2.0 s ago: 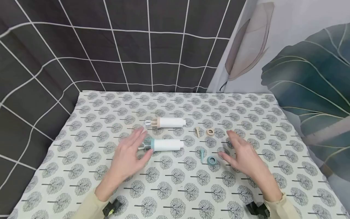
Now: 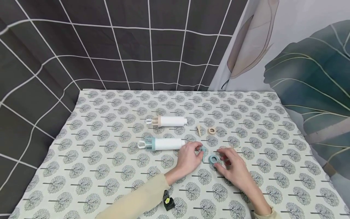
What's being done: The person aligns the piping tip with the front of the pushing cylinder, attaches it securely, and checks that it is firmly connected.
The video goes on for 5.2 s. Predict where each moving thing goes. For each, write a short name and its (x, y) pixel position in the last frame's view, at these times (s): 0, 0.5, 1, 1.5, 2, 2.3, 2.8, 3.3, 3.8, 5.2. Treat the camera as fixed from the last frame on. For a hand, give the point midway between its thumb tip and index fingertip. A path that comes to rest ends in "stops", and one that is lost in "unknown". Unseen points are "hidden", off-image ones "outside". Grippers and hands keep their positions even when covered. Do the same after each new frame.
teal coupler ring: (213, 159) (213, 159) (214, 159) (214, 160) (213, 160) (214, 160) (215, 160) (215, 158) (217, 157) (212, 151)
left hand: (206, 150) (206, 150) (207, 150) (207, 152) (207, 153) (207, 153) (206, 155) (206, 155) (205, 151) (198, 147)

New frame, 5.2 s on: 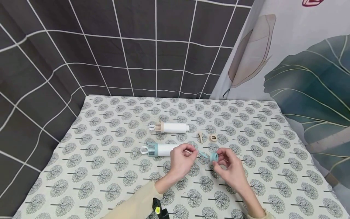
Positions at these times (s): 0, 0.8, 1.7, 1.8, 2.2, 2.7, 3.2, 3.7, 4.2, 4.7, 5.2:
teal conical piping tip: (203, 155) (203, 154) (205, 155) (205, 155) (207, 157) (208, 159) (209, 159) (211, 160) stops
teal coupler ring: (214, 157) (211, 156) (207, 156) stops
left hand: (200, 153) (200, 153) (202, 155) (202, 156) (203, 157) (203, 160) (204, 162) (205, 163) (206, 162) (200, 160) (187, 151)
right hand: (217, 160) (214, 160) (211, 160) (210, 160) stops

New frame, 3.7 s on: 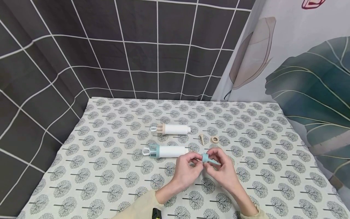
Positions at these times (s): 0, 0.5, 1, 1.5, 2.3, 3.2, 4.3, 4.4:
left hand: (206, 164) (207, 163) (201, 161) (188, 152) (176, 147) (175, 149) stops

